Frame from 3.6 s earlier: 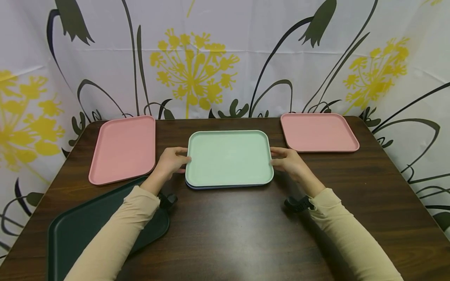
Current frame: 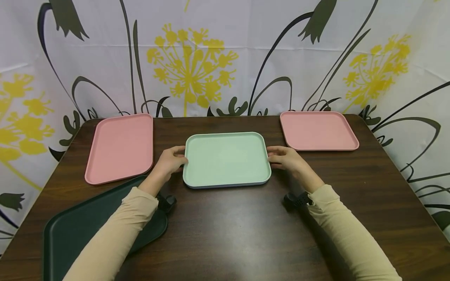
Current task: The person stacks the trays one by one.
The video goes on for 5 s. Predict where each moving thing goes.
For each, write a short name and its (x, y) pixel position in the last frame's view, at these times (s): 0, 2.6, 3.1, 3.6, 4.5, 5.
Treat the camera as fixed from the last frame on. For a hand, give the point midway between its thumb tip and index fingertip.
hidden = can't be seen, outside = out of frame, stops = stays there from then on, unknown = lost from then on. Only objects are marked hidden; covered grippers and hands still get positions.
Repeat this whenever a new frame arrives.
right hand: (258, 153) (348, 146) (347, 148) (343, 145) stops

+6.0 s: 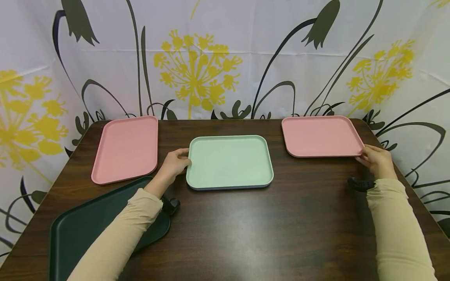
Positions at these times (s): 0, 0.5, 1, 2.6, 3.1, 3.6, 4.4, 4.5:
pink tray: (322, 137) (323, 136) (323, 136) (324, 136) (318, 134) (311, 133) (296, 137) (295, 137)
left hand: (182, 155) (182, 155) (182, 154) (197, 139) (214, 137) (233, 140) (242, 145) (242, 145)

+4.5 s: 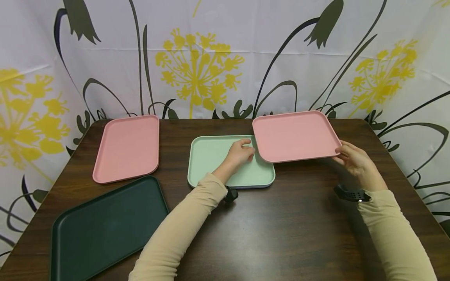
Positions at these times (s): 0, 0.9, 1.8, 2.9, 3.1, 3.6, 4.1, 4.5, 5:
pink tray: (297, 137) (287, 138) (280, 137) (269, 139) (265, 140) (254, 142) (246, 145) (241, 148) (237, 150)
left hand: (244, 145) (240, 145) (232, 143) (219, 143) (214, 144) (204, 149) (195, 151) (191, 154) (188, 157)
right hand: (325, 146) (317, 146) (310, 144) (296, 144) (294, 143) (286, 145) (278, 148) (274, 151) (268, 153)

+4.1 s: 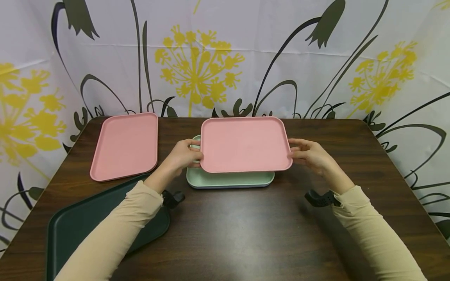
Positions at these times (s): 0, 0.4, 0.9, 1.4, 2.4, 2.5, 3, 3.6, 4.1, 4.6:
pink tray: (245, 144) (241, 147) (236, 150) (232, 153) (231, 155) stops
left hand: (195, 150) (191, 152) (187, 156) (184, 157) stops
right hand: (278, 148) (273, 150) (268, 152) (264, 154) (263, 156) stops

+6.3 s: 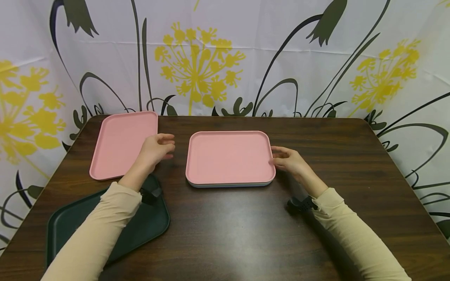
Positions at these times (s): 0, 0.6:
left hand: (167, 141) (137, 130)

